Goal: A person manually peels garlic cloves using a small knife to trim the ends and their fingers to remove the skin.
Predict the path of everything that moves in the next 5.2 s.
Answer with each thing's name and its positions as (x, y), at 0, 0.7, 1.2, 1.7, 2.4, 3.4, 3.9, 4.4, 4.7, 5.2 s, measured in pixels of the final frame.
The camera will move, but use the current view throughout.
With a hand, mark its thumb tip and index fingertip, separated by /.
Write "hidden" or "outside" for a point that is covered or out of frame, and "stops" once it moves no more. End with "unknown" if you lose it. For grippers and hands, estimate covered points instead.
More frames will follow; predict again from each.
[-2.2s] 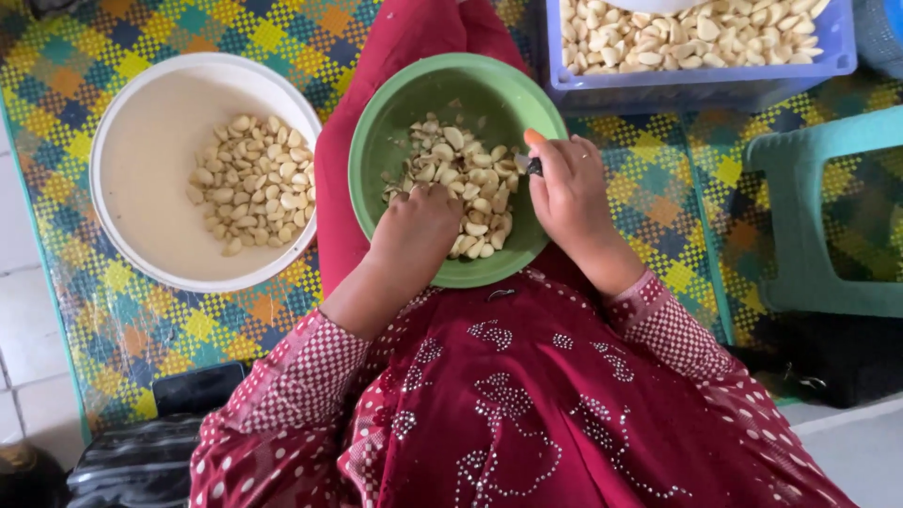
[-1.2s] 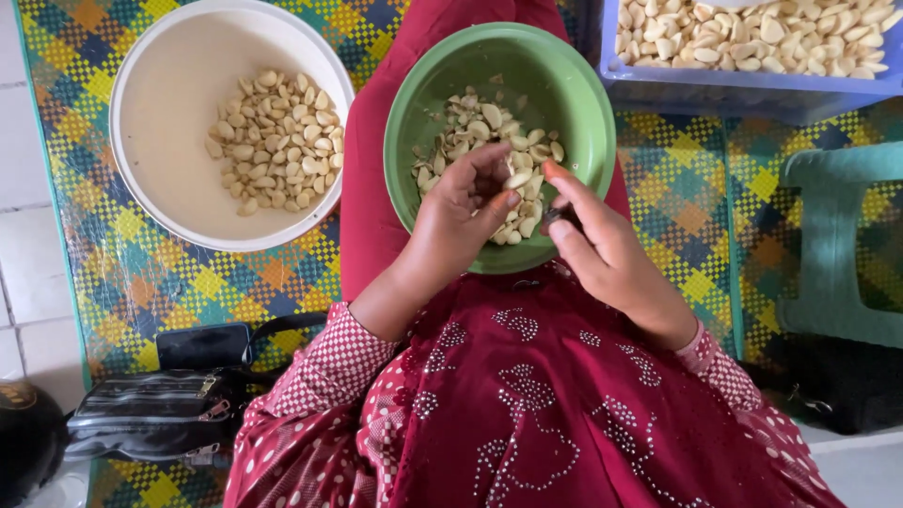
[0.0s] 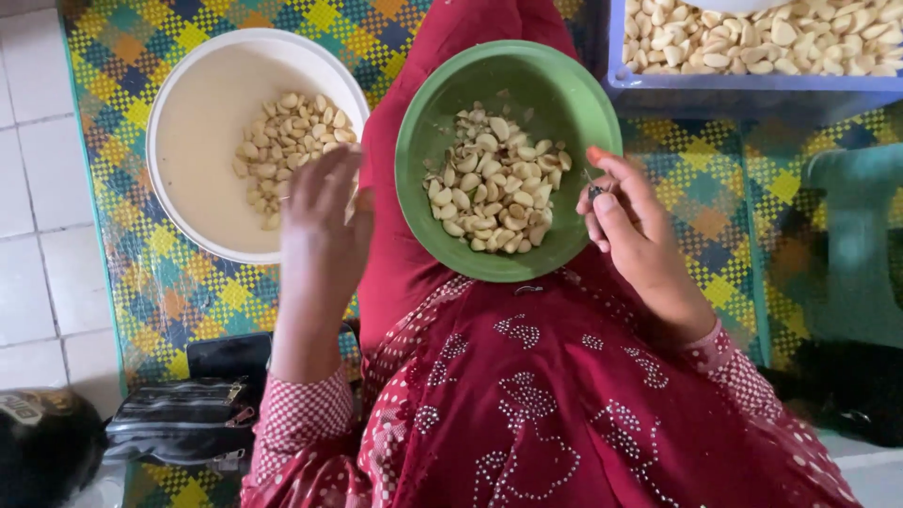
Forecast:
small knife: (597, 195) (610, 198) (572, 226) (560, 225) (556, 224) (571, 211) (552, 224) (550, 224) (554, 222) (566, 209)
garlic clove: hidden hidden (541, 193) (534, 197) (534, 208) (524, 198) (531, 197) (529, 201) (530, 207) (538, 210)
left hand: (366, 190)/(360, 152) (469, 192)/(470, 198) (534, 199)/(535, 183) (534, 208)/(533, 182) (535, 219)/(530, 197) (520, 210)/(522, 182) (532, 214)/(530, 176) (525, 215)/(528, 181) (527, 219)/(529, 186) (526, 221)/(535, 195)
right hand: (604, 198)/(591, 154) (621, 201)/(605, 162) (577, 230)/(562, 180) (561, 237)/(552, 188) (559, 234)/(552, 192) (576, 214)/(561, 175) (558, 240)/(549, 188) (552, 241)/(544, 189) (552, 238)/(545, 193) (569, 216)/(556, 181)

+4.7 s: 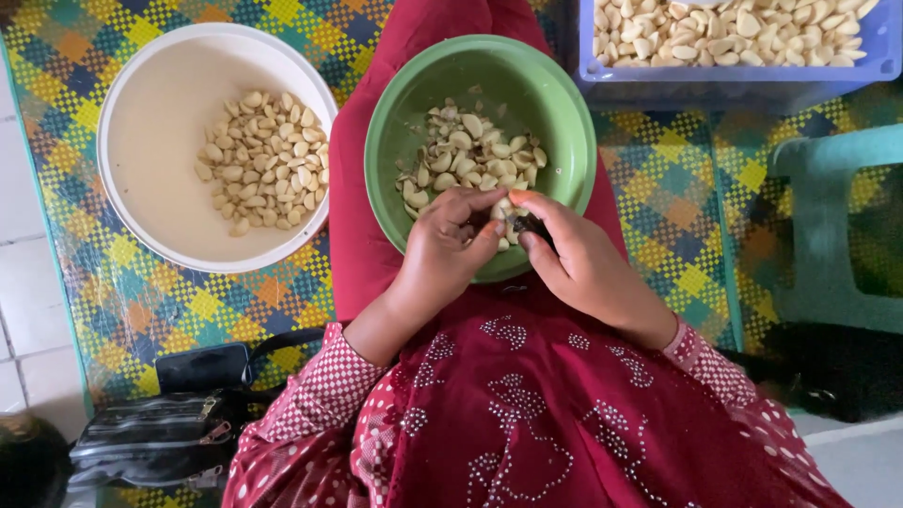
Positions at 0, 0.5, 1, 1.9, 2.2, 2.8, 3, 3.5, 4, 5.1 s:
small knife: (526, 224) (539, 210) (540, 205) (557, 207) (561, 206) (569, 212) (580, 201) (574, 202) (584, 199) (555, 209)
garlic clove: (502, 209) (510, 212) (308, 183) hidden hidden hidden hidden hidden hidden hidden
garlic clove: hidden hidden hidden hidden hidden (521, 206) (492, 199) (281, 161) hidden hidden
left hand: (500, 222)/(500, 188) (499, 224)/(507, 197) (300, 196)/(302, 161) (413, 189)/(424, 212) (460, 186)/(467, 172) (516, 216)/(518, 191) (486, 207)/(490, 184) (267, 177)/(253, 137) (437, 152)/(447, 165) (482, 190)/(488, 165)
right hand: (526, 240)/(517, 196) (542, 217)/(527, 182) (547, 209)/(543, 167) (562, 212)/(559, 166) (566, 212)/(560, 168) (548, 222)/(544, 176) (571, 217)/(559, 175) (576, 207)/(557, 170) (587, 209)/(568, 169) (561, 218)/(544, 176)

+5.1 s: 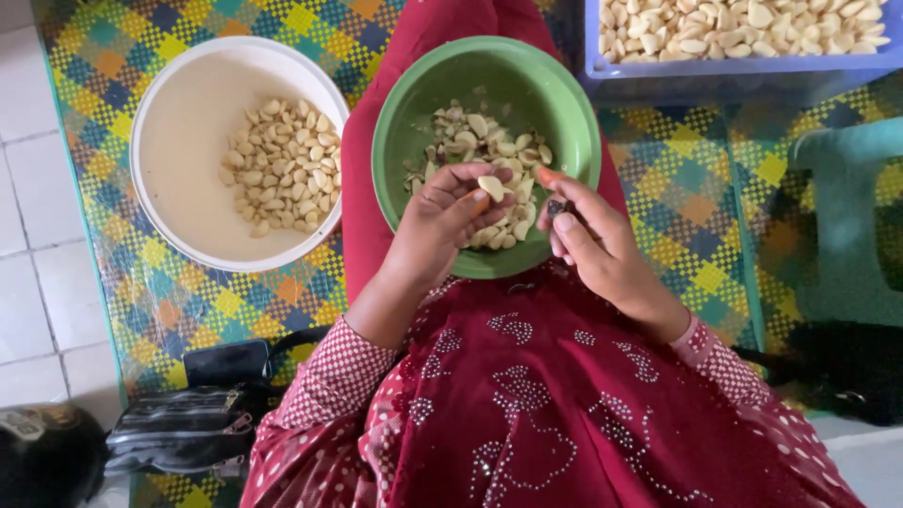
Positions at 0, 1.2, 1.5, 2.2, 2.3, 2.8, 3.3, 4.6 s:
small knife: (557, 209) (568, 206) (542, 224) (531, 222) (532, 222) (535, 218) (557, 194) (559, 204)
garlic clove: (491, 186) (499, 183) (512, 193) (510, 200) (509, 200) (514, 207) (438, 198) hidden
left hand: (485, 192)/(491, 167) (493, 192)/(491, 174) (509, 202)/(508, 183) (513, 210)/(509, 190) (512, 207)/(508, 189) (516, 216)/(509, 199) (440, 211)/(431, 186) (489, 193)/(501, 165)
right hand: (564, 218)/(546, 176) (576, 215)/(554, 178) (547, 226)/(533, 184) (533, 233)/(528, 189) (533, 233)/(527, 190) (538, 229)/(533, 202) (559, 201)/(547, 168) (565, 209)/(558, 173)

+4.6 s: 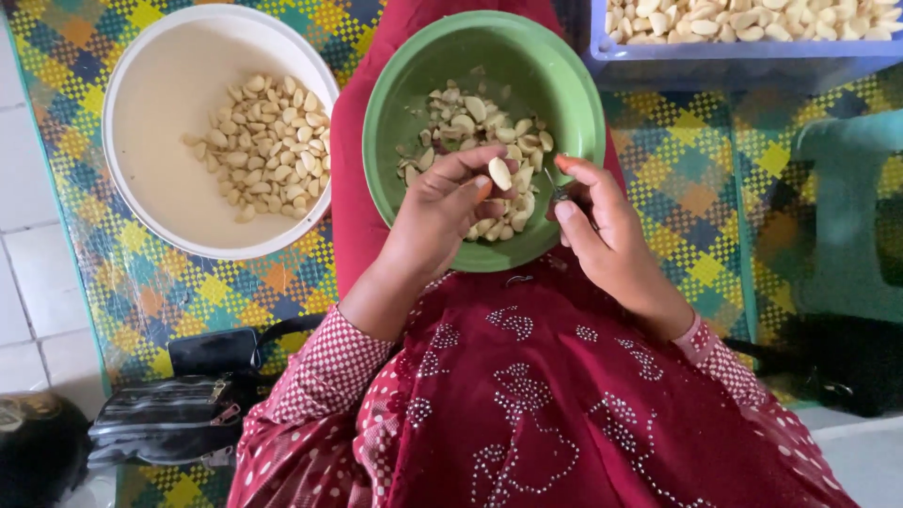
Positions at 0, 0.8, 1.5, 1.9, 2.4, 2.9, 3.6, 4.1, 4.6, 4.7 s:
small knife: (560, 196) (546, 201) (576, 185) (583, 183) (565, 205) (560, 186) (520, 211) (531, 196) (544, 190) (537, 202)
garlic clove: hidden hidden hidden hidden (529, 206) (505, 186) (498, 186) (511, 204) (492, 174) (491, 171)
left hand: (486, 183)/(499, 152) (495, 198)/(488, 161) (476, 186)/(493, 195) (488, 185)/(503, 169) (509, 205)/(528, 190) (494, 184)/(507, 172) (504, 198)/(494, 170) (513, 216)/(501, 189) (487, 188)/(483, 160) (488, 185)/(485, 160)
right hand: (567, 202)/(561, 163) (556, 209)/(550, 159) (585, 195)/(580, 145) (590, 192)/(584, 147) (529, 213)/(541, 162) (560, 198)/(543, 140) (524, 220)/(514, 176) (537, 203)/(525, 170) (556, 199)/(541, 156) (545, 213)/(528, 168)

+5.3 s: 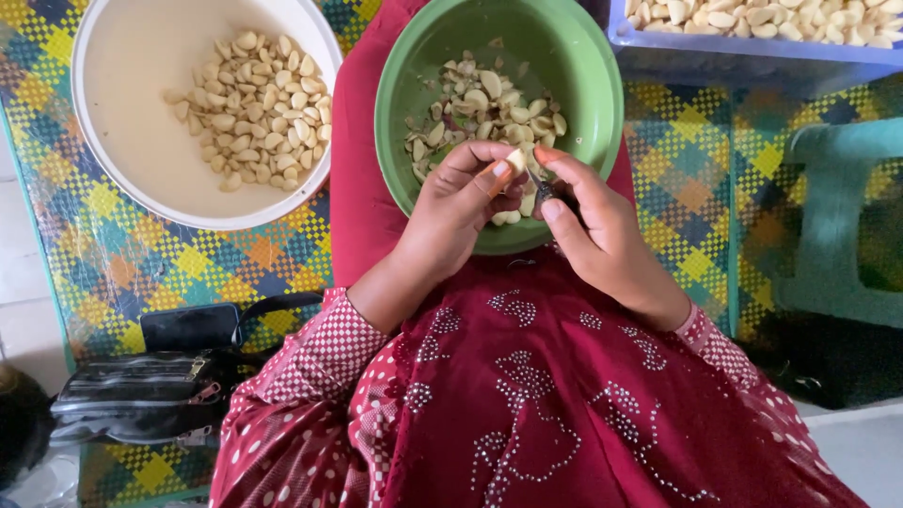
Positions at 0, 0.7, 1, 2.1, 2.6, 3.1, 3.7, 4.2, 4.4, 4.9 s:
small knife: (543, 190) (551, 199) (551, 185) (588, 172) (571, 196) (584, 184) (591, 178) (597, 176) (590, 180) (597, 185)
garlic clove: (515, 161) (524, 180) (497, 173) hidden hidden hidden hidden hidden hidden hidden
garlic clove: hidden hidden hidden hidden (526, 167) (245, 108) hidden hidden hidden hidden
garlic clove: hidden hidden hidden hidden hidden hidden hidden hidden (526, 146) (366, 109)
left hand: (504, 168)/(513, 155) (516, 181)/(526, 164) (491, 184)/(494, 160) (522, 118)/(534, 93) (524, 181)/(518, 151) (256, 136)/(232, 70) (473, 99)/(479, 110) (530, 137)/(533, 102) (519, 153)/(530, 126) (362, 117)/(353, 82)
right hand: (553, 198)/(542, 144) (557, 200)/(546, 163) (559, 192)/(542, 162) (588, 183)/(581, 146) (574, 208)/(563, 159) (586, 194)/(574, 142) (600, 191)/(589, 144) (603, 187)/(592, 146) (597, 190)/(581, 148) (604, 193)/(584, 151)

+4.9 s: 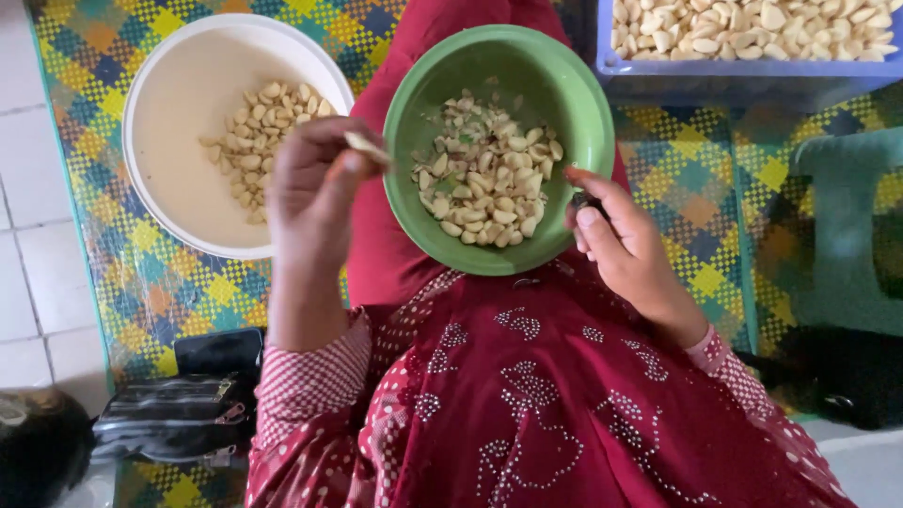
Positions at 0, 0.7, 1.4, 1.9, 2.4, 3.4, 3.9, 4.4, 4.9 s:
small knife: (583, 205) (586, 201) (558, 214) (547, 218) (543, 214) (567, 186) (560, 202) (536, 211) (535, 213)
left hand: (363, 154)/(355, 125) (449, 165)/(455, 175) (522, 198)/(526, 168) (524, 202)/(526, 175) (526, 208)/(526, 178) (497, 195)/(510, 164) (497, 191)/(499, 176) (507, 193)/(506, 179) (514, 202)/(510, 189)
right hand: (589, 211)/(570, 174) (594, 212)/(579, 175) (566, 221)/(549, 184) (550, 227)/(539, 186) (546, 225)/(538, 190) (578, 196)/(568, 169) (569, 214)/(557, 170) (539, 221)/(531, 180) (540, 225)/(532, 190)

